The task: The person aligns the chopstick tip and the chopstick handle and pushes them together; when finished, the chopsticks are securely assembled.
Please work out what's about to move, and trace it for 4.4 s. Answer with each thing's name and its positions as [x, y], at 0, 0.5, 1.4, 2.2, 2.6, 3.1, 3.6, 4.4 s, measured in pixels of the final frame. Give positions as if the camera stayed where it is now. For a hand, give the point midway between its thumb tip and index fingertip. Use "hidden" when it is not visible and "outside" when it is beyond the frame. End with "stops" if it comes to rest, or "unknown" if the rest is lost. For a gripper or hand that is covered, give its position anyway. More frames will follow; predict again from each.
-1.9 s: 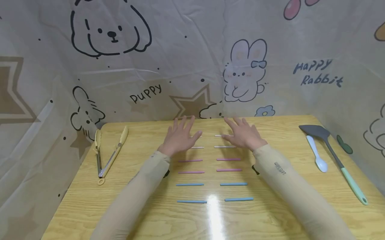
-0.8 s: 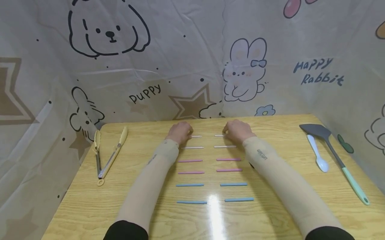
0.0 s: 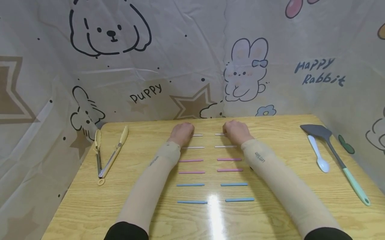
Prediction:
white chopstick tip: [194, 135] [193, 126] [197, 121] [200, 123] [201, 124] [202, 124] [201, 124] [202, 133]
white chopstick handle: [223, 135] [227, 127] [221, 123] [218, 124] [217, 124] [218, 124] [216, 125] [210, 129]
left hand: [187, 135] [188, 128] [192, 122] [194, 124] [193, 125] [191, 126] [192, 125] [201, 133]
right hand: [224, 133] [228, 128] [223, 125] [222, 125] [222, 125] [223, 125] [221, 124] [213, 128]

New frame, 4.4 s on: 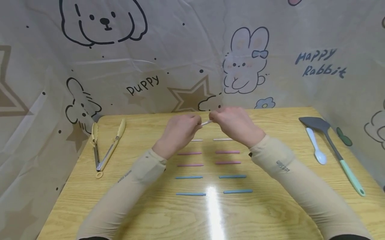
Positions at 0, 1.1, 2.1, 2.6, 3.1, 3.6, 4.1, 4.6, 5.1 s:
white chopstick tip: [200, 125] [154, 134] [134, 155] stops
white chopstick handle: [209, 122] [161, 123] [140, 136] stops
left hand: [200, 126] [155, 134] [138, 142] [139, 142] [168, 133] [191, 135] [193, 140] [186, 140] [189, 138]
right hand: [212, 121] [223, 129] [224, 134] [225, 137] [222, 138] stops

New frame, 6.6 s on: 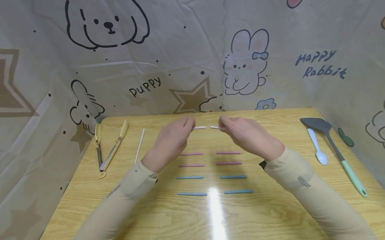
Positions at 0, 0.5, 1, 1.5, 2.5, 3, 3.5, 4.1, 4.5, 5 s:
white chopstick tip: [197, 128] [198, 128] [200, 130] [200, 131] [200, 134] [199, 135] [200, 135] [197, 145] [182, 145] [150, 161]
white chopstick handle: [218, 128] [217, 128] [216, 131] [216, 132] [214, 134] [213, 135] [213, 134] [206, 141] [193, 134] [157, 139]
left hand: [190, 128] [190, 129] [187, 131] [186, 133] [188, 136] [188, 137] [188, 139] [195, 146] [180, 147] [154, 148]
right hand: [221, 130] [221, 131] [220, 133] [220, 134] [220, 136] [220, 137] [222, 136] [212, 138] [210, 133] [216, 141]

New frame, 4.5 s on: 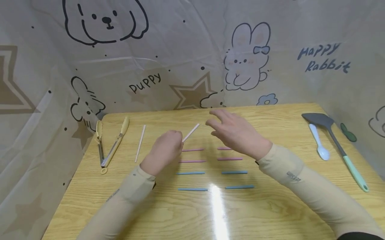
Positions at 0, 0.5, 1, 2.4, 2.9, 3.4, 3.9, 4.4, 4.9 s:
white chopstick tip: [182, 141] [150, 157] [146, 154] [144, 152] stops
white chopstick handle: [193, 130] [158, 135] [151, 134] stops
pink chopstick tip: [192, 151] [192, 151] [192, 151] [192, 151] [194, 150] [195, 149] [195, 149] [194, 139] [198, 132]
pink chopstick handle: [227, 149] [227, 149] [227, 149] [227, 149] [225, 150] [224, 149] [224, 148] [228, 139] [224, 132]
left hand: [180, 143] [155, 144] [149, 142] [182, 137] [193, 147] [192, 147] [190, 147] [189, 139] [189, 135]
right hand: [210, 129] [216, 137] [221, 144] [223, 145] [226, 147] [224, 147] [224, 146] [231, 138] [224, 132]

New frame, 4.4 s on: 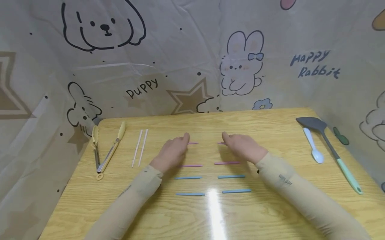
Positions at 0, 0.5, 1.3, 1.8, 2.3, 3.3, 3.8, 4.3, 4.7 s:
pink chopstick tip: [191, 143] [194, 136] [200, 138] [200, 138] [201, 139] [201, 140] [202, 140] [202, 145] [202, 147]
pink chopstick handle: [224, 143] [219, 136] [215, 137] [215, 137] [214, 138] [213, 139] [213, 140] [212, 142] [206, 144]
left hand: [186, 143] [186, 140] [190, 140] [190, 140] [190, 141] [191, 143] [193, 144] [194, 149] [201, 148]
right hand: [227, 142] [221, 136] [219, 137] [221, 136] [221, 136] [220, 138] [220, 137] [218, 140] [210, 146]

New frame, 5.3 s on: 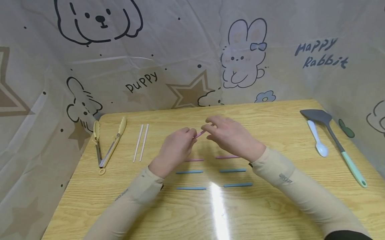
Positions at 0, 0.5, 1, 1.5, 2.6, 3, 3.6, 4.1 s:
pink chopstick tip: [194, 139] [162, 151] [154, 152] stops
pink chopstick handle: [202, 133] [169, 127] [157, 132] stops
left hand: [194, 139] [167, 136] [157, 140] [156, 142] [170, 132] [192, 152] [196, 161] [195, 159]
right hand: [205, 133] [211, 136] [214, 140] [215, 141] [218, 151] [219, 153] [226, 158] [227, 158]

